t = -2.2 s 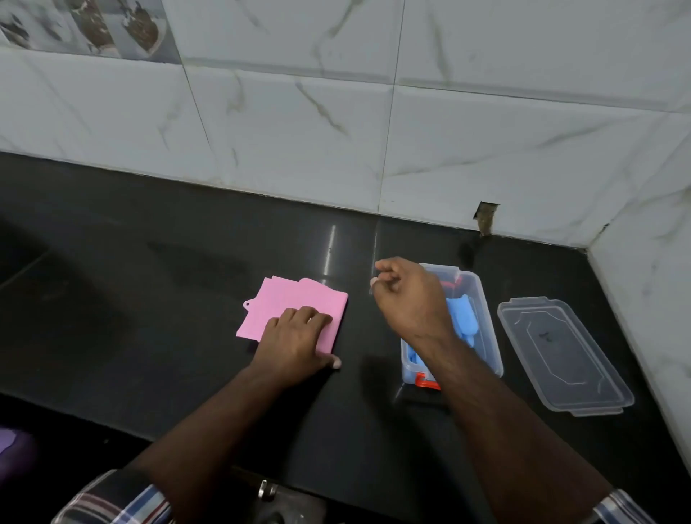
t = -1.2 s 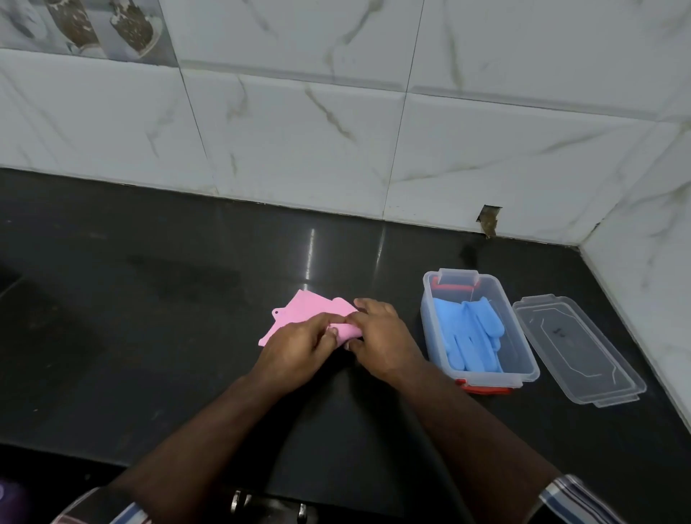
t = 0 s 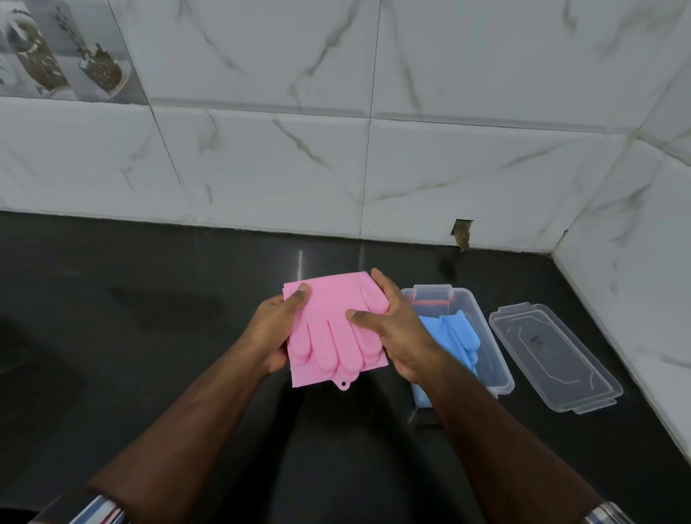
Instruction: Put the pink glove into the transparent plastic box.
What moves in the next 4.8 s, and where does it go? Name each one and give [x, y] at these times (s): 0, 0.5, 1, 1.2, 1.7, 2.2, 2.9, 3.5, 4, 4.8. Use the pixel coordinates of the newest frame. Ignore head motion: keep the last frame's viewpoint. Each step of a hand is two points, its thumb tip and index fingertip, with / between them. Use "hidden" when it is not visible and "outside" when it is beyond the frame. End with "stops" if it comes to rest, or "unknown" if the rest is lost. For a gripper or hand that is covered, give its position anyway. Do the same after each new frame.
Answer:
pink rubber glove: [335, 327] [425, 309] [458, 331] [455, 333] [449, 343] [457, 347] [458, 351] [461, 350] [457, 350] [463, 326]
left hand: [309, 289]/[317, 302] [395, 304]/[391, 276] [439, 340]/[423, 295] [437, 344]/[426, 304] [438, 355]/[419, 323] [440, 349]/[434, 318] [428, 358]/[436, 327] [438, 344]/[442, 321] [438, 373]/[436, 322] [410, 329]/[416, 334]
right hand: [349, 312]/[363, 275] [442, 289]/[451, 258] [473, 320]/[483, 288] [471, 322]/[479, 290] [464, 332]/[459, 298] [464, 328]/[459, 312] [474, 354]/[463, 327] [475, 351]/[461, 319] [461, 378]/[453, 327] [407, 355]/[422, 354]

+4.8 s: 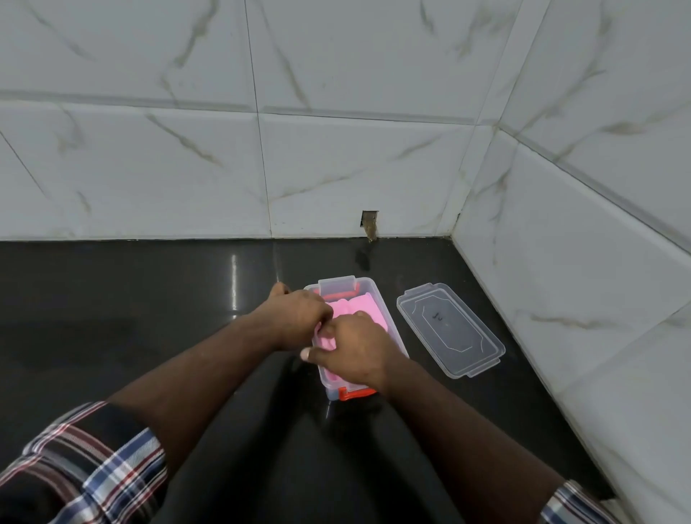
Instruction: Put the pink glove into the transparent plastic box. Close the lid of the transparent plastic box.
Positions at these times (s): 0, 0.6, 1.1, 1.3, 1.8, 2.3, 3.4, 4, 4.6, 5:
pink rubber glove: [353, 314] [290, 327] [295, 323] [298, 324] [305, 327] [293, 323] stops
transparent plastic box: [354, 335] [284, 332] [290, 329] [294, 328] stops
transparent plastic lid: [450, 330] [450, 330] [450, 330] [450, 330] [450, 330] [450, 330] [440, 294] [344, 281] [292, 317] [294, 318]
left hand: [312, 324]/[320, 328] [274, 331]/[286, 309] [278, 341]/[290, 306] [275, 339]/[291, 309] [294, 317]/[304, 299] [400, 338]/[404, 328] [405, 260]/[384, 264] [283, 264]/[281, 259] [235, 305]/[237, 298] [236, 304]/[245, 288]
right hand: [306, 351]/[324, 347] [317, 326]/[298, 309] [318, 336]/[311, 313] [319, 337]/[311, 315] [323, 318]/[314, 304] [409, 350]/[412, 348] [478, 300]/[493, 291] [400, 279]/[405, 262] [352, 303]/[352, 278] [345, 302]/[352, 284]

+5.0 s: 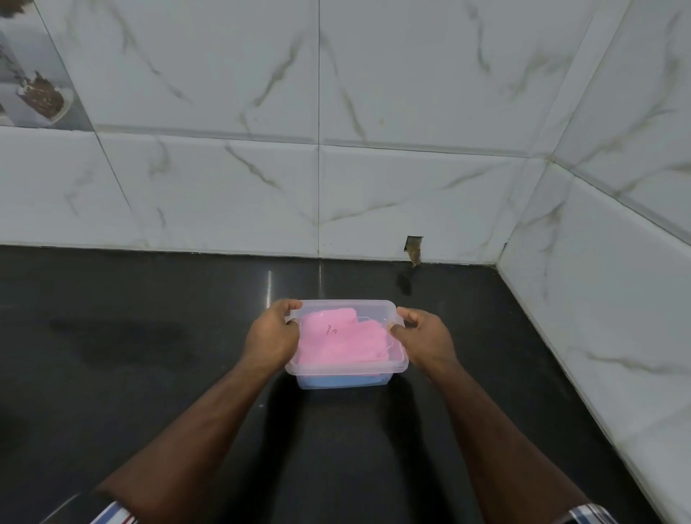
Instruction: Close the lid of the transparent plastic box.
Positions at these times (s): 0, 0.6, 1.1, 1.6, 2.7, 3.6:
pink rubber glove: [341, 340] [341, 340] [341, 340] [341, 340] [343, 329] [339, 293]
transparent plastic box: [344, 348] [344, 348] [344, 348] [344, 347] [343, 335] [339, 300]
transparent plastic lid: [345, 336] [346, 335] [344, 336] [344, 337] [343, 329] [339, 293]
left hand: [291, 318]/[299, 304] [287, 325]/[294, 304] [289, 326]/[295, 306] [298, 321]/[295, 298] [328, 335]/[327, 321] [323, 341]/[327, 305]
right hand: [392, 325]/[399, 308] [393, 318]/[400, 303] [391, 318]/[393, 297] [385, 319]/[390, 298] [364, 347]/[355, 332] [355, 331]/[346, 298]

